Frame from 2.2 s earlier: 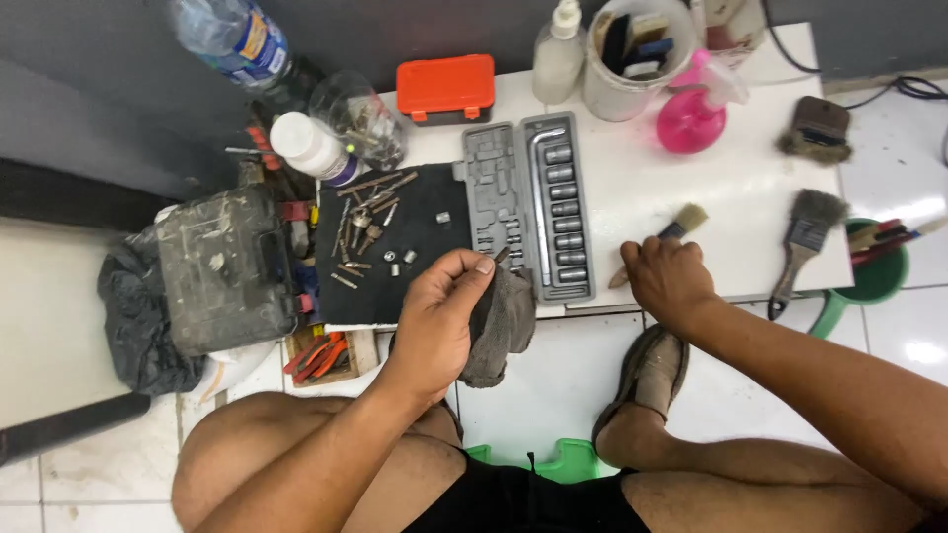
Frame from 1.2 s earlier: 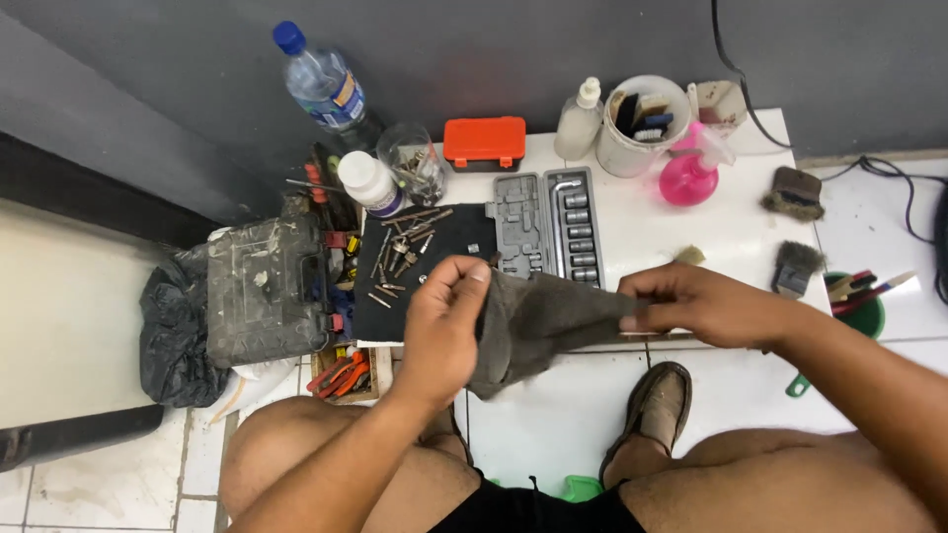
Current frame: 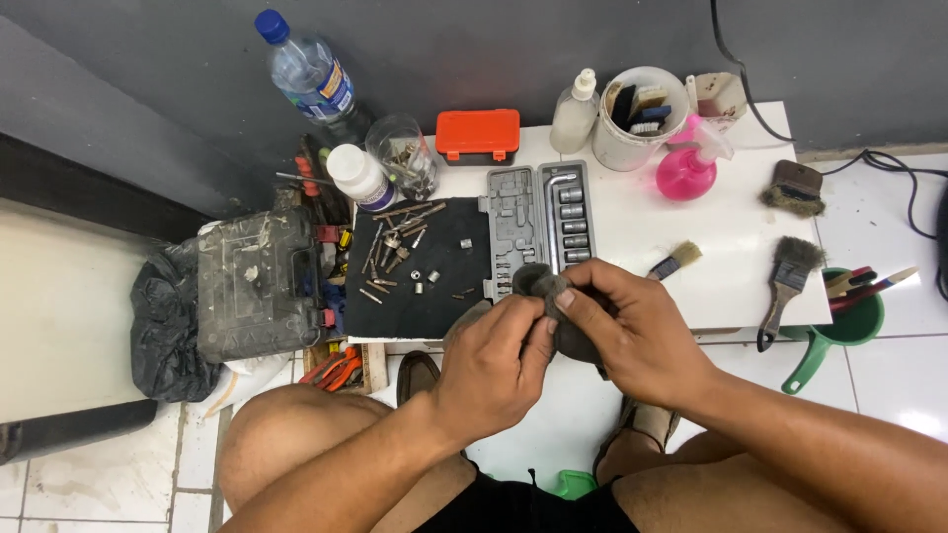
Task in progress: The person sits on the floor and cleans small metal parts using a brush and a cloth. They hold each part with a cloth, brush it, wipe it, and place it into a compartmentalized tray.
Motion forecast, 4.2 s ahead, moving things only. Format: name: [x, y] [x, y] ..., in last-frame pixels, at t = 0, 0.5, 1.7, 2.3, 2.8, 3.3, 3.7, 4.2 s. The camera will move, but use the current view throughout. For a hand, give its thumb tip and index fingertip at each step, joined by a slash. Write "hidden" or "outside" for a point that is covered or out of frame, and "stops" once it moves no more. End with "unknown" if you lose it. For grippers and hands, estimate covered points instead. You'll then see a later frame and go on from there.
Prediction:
dark gray cloth: [560, 318] [545, 330] [550, 338] [566, 327] [554, 334] [552, 326] [561, 312] [559, 320]
left hand: [547, 324]/[545, 317] [533, 307]/[546, 319] [515, 283]/[537, 312] [529, 290]/[543, 313] [525, 292]/[544, 320] [521, 286]/[543, 316] [529, 284]/[546, 317] [534, 284]/[548, 318]
right hand: [562, 291]/[552, 301] [550, 286]/[550, 286] [557, 264]/[540, 276] [585, 240]/[561, 284] [571, 255]/[553, 287] [556, 265]/[553, 283] [590, 237]/[568, 266] [582, 256]/[560, 285]

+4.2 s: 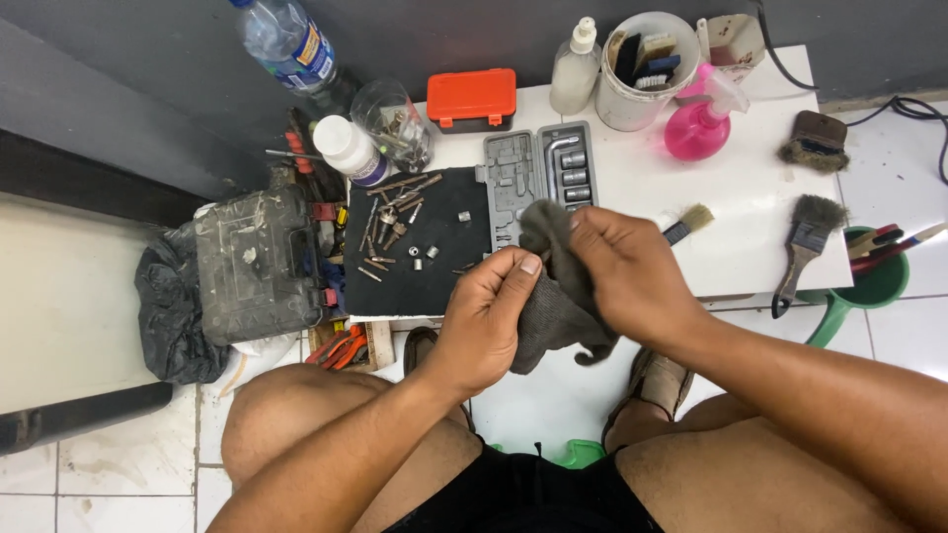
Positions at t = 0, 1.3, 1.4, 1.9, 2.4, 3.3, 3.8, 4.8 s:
dark gray cloth: [558, 296] [525, 328] [522, 329] [528, 312] stops
small wooden paintbrush with pale bristles: [673, 234] [646, 246] [652, 213] [665, 247] [636, 269] [629, 266] [639, 274] [643, 267]
small dark metal bit: [544, 256] [528, 261] [528, 260] [525, 243] [523, 245] [527, 245] stops
left hand: [530, 259]/[546, 293] [522, 265]/[546, 284] [521, 264]/[544, 281] [517, 248]/[530, 278] [518, 248]/[534, 279] [523, 248]/[532, 265] [528, 255]/[531, 272] [532, 260]/[531, 279]
right hand: [581, 226]/[558, 258] [671, 245]/[659, 241] [668, 228]/[664, 214] [655, 256]/[659, 237] [628, 278]/[628, 268] [626, 263]/[614, 258] [630, 277]/[618, 272] [631, 259]/[629, 255]

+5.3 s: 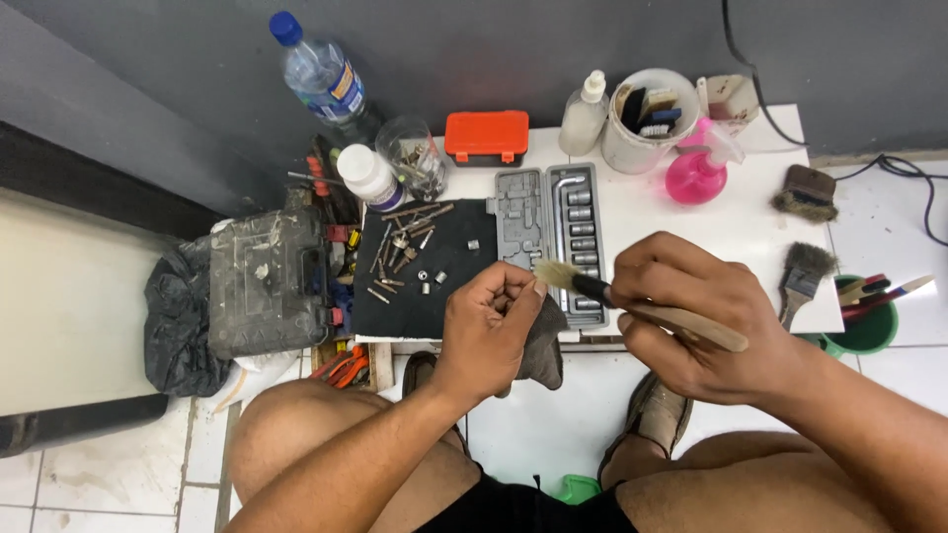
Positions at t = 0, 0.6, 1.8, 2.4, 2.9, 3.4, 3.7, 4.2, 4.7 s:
small wooden paintbrush with pale bristles: [634, 305] [636, 306] [647, 303] [651, 305] [635, 308] [664, 299] [653, 299] [645, 303] [646, 304]
right hand: [632, 308]/[617, 306] [621, 307]/[615, 297] [639, 304]/[630, 302] [640, 302]/[630, 303] [626, 307]/[613, 301] [653, 297]/[639, 292] [645, 302]/[632, 300] [631, 303]/[625, 293] [642, 308]/[623, 300]

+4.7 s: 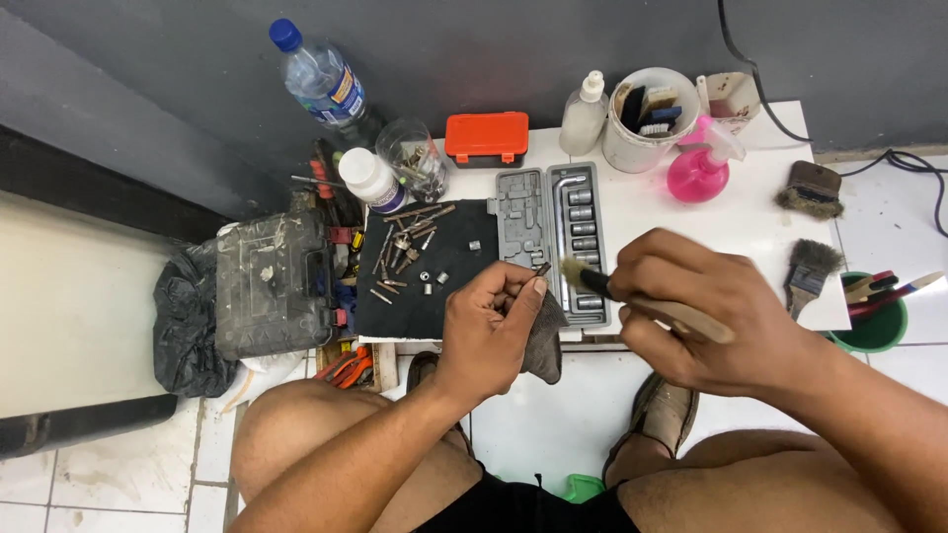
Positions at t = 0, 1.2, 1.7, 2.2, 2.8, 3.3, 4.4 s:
left hand: [539, 284]/[540, 295] [535, 279]/[545, 291] [528, 276]/[542, 288] [528, 274]/[541, 294] [525, 270]/[534, 298] [526, 270]/[539, 291] [538, 281]/[541, 291]
right hand: [638, 305]/[619, 297] [618, 301]/[607, 295] [631, 295]/[628, 288] [622, 301]/[613, 295] [628, 301]/[614, 295] [620, 303]/[613, 290] [630, 295]/[621, 292]

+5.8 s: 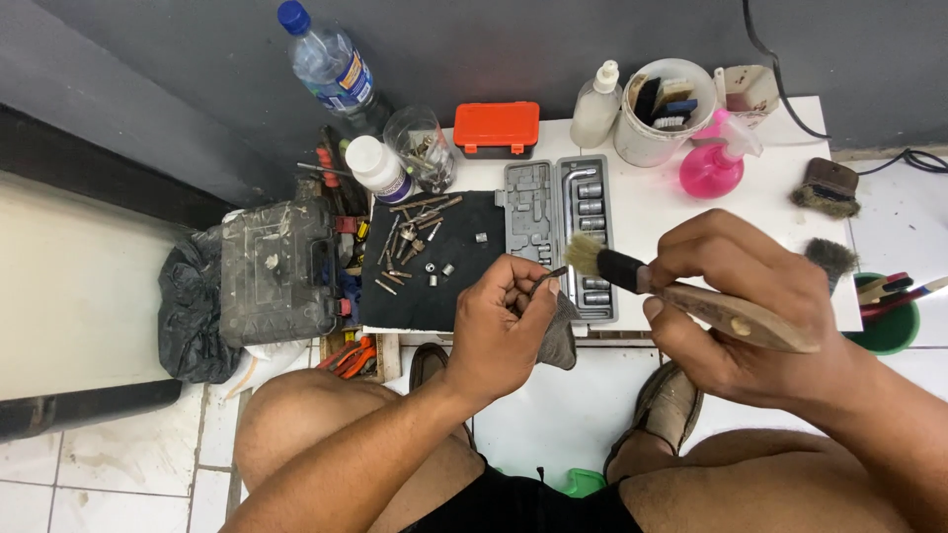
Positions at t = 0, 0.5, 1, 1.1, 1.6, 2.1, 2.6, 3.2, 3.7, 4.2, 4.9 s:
dark gray cloth: [557, 333] [559, 330] [556, 329] [558, 327] [552, 325] [547, 320] [546, 321] [542, 329] [540, 325] [538, 338] [553, 300]
small wooden paintbrush with pale bristles: [678, 292] [655, 300] [654, 312] [647, 324] [651, 314] [636, 309] [632, 312] [661, 257] [673, 282] [657, 289] hidden
small dark metal bit: [555, 274] [550, 272] [550, 269] [549, 267] [549, 266] [546, 264] [545, 262] [547, 267] [543, 267] [553, 273] [535, 245]
left hand: [552, 285]/[548, 290] [549, 282]/[546, 286] [549, 277]/[548, 279] [547, 276]/[549, 278] [542, 273]/[549, 281] [539, 267]/[549, 279] [535, 267]/[544, 275] [536, 271]/[543, 282] [533, 274]/[541, 274] [540, 279]/[549, 280] [520, 252]/[531, 248]
right hand: [656, 284]/[655, 281] [654, 306]/[640, 296] [648, 308]/[634, 301] [644, 317]/[627, 314] [640, 310]/[633, 304] [636, 304]/[623, 298] [637, 313]/[619, 307] [648, 275]/[662, 251] [656, 287]/[667, 270] [589, 266]/[580, 252] [578, 241]/[572, 261]

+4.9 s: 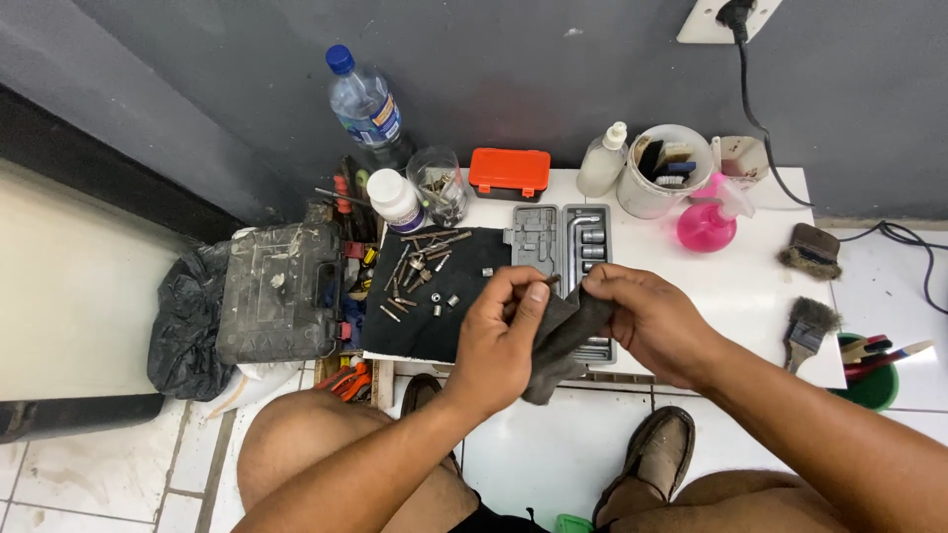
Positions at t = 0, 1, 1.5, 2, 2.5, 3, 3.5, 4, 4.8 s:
dark gray cloth: [563, 333] [582, 343] [575, 342] [564, 346] [575, 329] [566, 343] [576, 343] [570, 341] [572, 333]
left hand: [537, 285]/[547, 283] [549, 304]/[557, 322] [544, 301]/[554, 320] [540, 298]/[553, 317] [543, 297]/[556, 315] [541, 300]/[558, 319] [555, 304]/[564, 323] [551, 300]/[563, 323] [557, 305]/[566, 326]
right hand: [588, 279]/[582, 298] [586, 307]/[566, 300] [571, 315]/[572, 280] [566, 294]/[558, 295] [576, 272]/[560, 275] [570, 298]/[564, 296] [576, 290]/[565, 290] [572, 281]/[564, 289] [635, 369]/[653, 362]

